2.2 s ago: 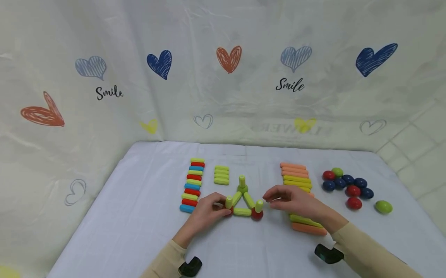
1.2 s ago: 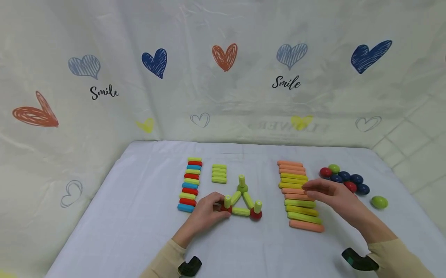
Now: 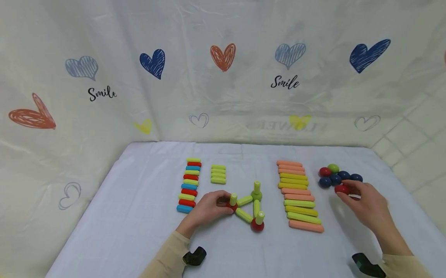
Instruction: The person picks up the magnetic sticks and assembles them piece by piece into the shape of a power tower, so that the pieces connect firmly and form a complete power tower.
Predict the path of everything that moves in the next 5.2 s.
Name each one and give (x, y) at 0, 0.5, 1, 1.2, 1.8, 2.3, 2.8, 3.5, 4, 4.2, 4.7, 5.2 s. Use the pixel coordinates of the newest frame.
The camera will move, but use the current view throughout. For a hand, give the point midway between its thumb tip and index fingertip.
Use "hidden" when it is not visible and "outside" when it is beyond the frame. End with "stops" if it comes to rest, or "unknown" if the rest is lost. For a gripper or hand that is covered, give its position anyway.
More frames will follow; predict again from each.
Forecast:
red magnetic ball: (341, 189) (276, 183) (260, 178) stops
dark blue magnetic ball: (325, 182) (325, 182) (325, 182) (325, 182) (325, 182) (324, 184) (322, 181) (269, 209) (265, 211) (265, 210) (265, 211) (273, 211)
dark blue magnetic ball: (363, 189) (363, 189) (363, 189) (363, 189) (363, 189) (363, 189) (363, 189) (363, 189) (363, 189) (363, 189) (372, 190) (379, 190)
right hand: (344, 190) (283, 182) (266, 179) (266, 179) (322, 165) (331, 186) (326, 184) (274, 210) (270, 212) (272, 211) (332, 185) (361, 192)

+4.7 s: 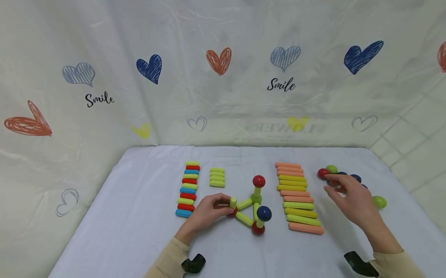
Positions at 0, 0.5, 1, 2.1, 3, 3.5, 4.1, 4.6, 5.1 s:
magnetic tower with green triangular base: (249, 209) (253, 212) (259, 219) (250, 210) (245, 209) (245, 209) (249, 209) (248, 208) (248, 204)
red magnetic ball: (259, 181) (257, 182) (254, 189) (238, 182) (237, 184) (237, 186) (236, 186) stops
dark blue magnetic ball: (264, 213) (272, 213) (282, 215) (271, 197) (269, 194) (269, 194) (268, 193) (267, 189) (264, 182)
red magnetic ball: (347, 188) (347, 188) (349, 192) (317, 191) (250, 214) (249, 214) (249, 215) (252, 213) (257, 207)
dark blue magnetic ball: (370, 189) (377, 190) (383, 190) stops
left hand: (239, 207) (244, 217) (248, 225) (249, 196) (243, 195) (243, 196) stops
right hand: (330, 186) (359, 192) (356, 195) (320, 191) (254, 214) (256, 214) (251, 234) (253, 228) (259, 224)

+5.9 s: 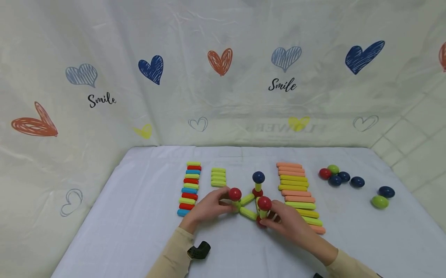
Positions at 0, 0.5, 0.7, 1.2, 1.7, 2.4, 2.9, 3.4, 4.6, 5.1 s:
magnetic tower with green triangular base: (251, 204) (243, 207) (241, 209) stops
red magnetic ball: (235, 194) (226, 204) stops
dark blue magnetic ball: (259, 178) (246, 182) stops
red magnetic ball: (264, 203) (257, 207) (255, 209) (255, 209) (255, 209) (254, 209) (254, 209) (254, 209) (250, 211) (252, 207)
short lime green magnetic stick: (219, 170) (219, 170) (219, 170) (219, 170) (218, 169) (230, 168) (242, 167) (256, 191) (250, 194) (252, 194)
left hand: (244, 204) (236, 215) (233, 216) stops
right hand: (267, 220) (260, 223) (263, 214) (243, 170) (230, 168) (238, 168) (249, 170) (264, 192) (257, 201) (255, 204)

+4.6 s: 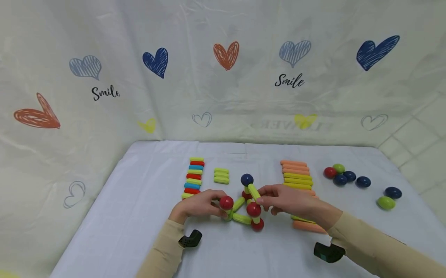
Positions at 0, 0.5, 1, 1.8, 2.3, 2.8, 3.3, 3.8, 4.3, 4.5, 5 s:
magnetic tower with green triangular base: (242, 206) (243, 206) (244, 206) (245, 206) (245, 206) (245, 205) (253, 203) (252, 201) stops
red magnetic ball: (226, 202) (227, 203) (227, 203) (227, 203) (226, 202) (225, 201) (240, 208) (251, 214) stops
dark blue magnetic ball: (247, 180) (247, 180) (247, 180) (249, 180) (245, 180) (245, 178) (244, 178) (238, 179) (237, 177) stops
red magnetic ball: (254, 209) (256, 206) (261, 205) (265, 205) (269, 204) (268, 202) (275, 190) (269, 179) stops
short lime green magnetic stick: (254, 192) (256, 192) (260, 190) (262, 190) (258, 190) (258, 188) (260, 184) (255, 178) (255, 178) (253, 179) (251, 179)
left hand: (236, 212) (235, 212) (229, 199) (262, 187) (259, 188) (259, 187) (262, 185) (256, 179) (256, 177) (255, 178) (253, 180)
right hand: (261, 199) (259, 202) (266, 198) (272, 196) (276, 195) (276, 197) (283, 188) (276, 178) (275, 180) (275, 184) (270, 205)

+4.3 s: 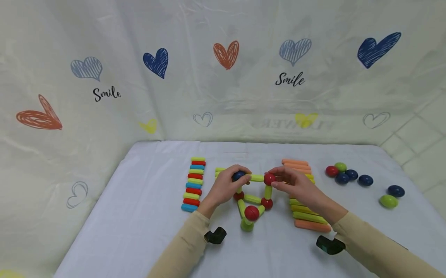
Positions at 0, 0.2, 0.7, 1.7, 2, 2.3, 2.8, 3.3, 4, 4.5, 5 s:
magnetic tower with green triangular base: (252, 201) (253, 201) (251, 200) (246, 200) (240, 201) stops
dark blue magnetic ball: (238, 177) (237, 178) (235, 178) (228, 181) (221, 182) stops
red magnetic ball: (269, 178) (269, 180) (267, 179) (260, 179) (253, 180) stops
short lime green magnetic stick: (256, 178) (254, 178) (252, 179) (244, 181) (237, 181) (236, 182) (236, 182) (236, 182) (236, 182) (237, 182) (242, 183)
short lime green magnetic stick: (219, 169) (219, 169) (219, 169) (219, 169) (219, 169) (219, 169) (221, 169) (240, 172) (269, 170) (252, 195) (250, 195)
left hand: (257, 176) (256, 178) (254, 179) (244, 182) (229, 182) (227, 183) (227, 183) (227, 184) (228, 184) (233, 185) (253, 197)
right hand: (276, 179) (276, 183) (272, 204) (265, 199) (259, 199) (255, 183) (233, 175) (249, 174) (275, 171) (260, 197) (258, 196)

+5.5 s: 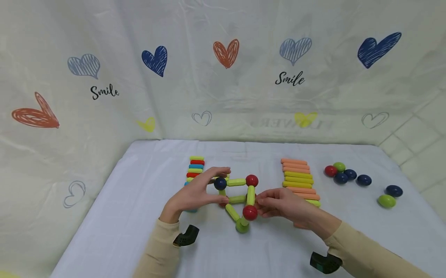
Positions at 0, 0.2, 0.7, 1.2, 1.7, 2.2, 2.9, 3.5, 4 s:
red magnetic ball: (250, 212) (250, 213) (253, 209) (251, 190) (251, 190) (251, 190) (251, 191) (251, 183) (249, 174)
dark blue magnetic ball: (220, 183) (220, 183) (213, 195) (220, 209) (219, 209) (219, 209) (219, 209) (226, 207) (251, 208)
red magnetic ball: (252, 181) (252, 181) (240, 179) (222, 178) (222, 178) (222, 178) (221, 178) (220, 177) (222, 188)
short lime green magnetic stick: (236, 182) (236, 183) (227, 187) (221, 193) (220, 192) (220, 193) (221, 193) (222, 191) (236, 198)
short lime green magnetic stick: (251, 195) (251, 196) (247, 193) (236, 184) (236, 184) (237, 184) stops
short lime green magnetic stick: (224, 174) (224, 174) (224, 174) (224, 174) (226, 173) (227, 173) (253, 179) (263, 201) (256, 190)
left hand: (236, 186) (231, 186) (225, 195) (219, 184) (227, 176) (227, 176) (228, 178) (228, 180) (234, 190)
right hand: (261, 203) (257, 224) (256, 230) (258, 195) (233, 174) (234, 177) (259, 186) (265, 205) (262, 190)

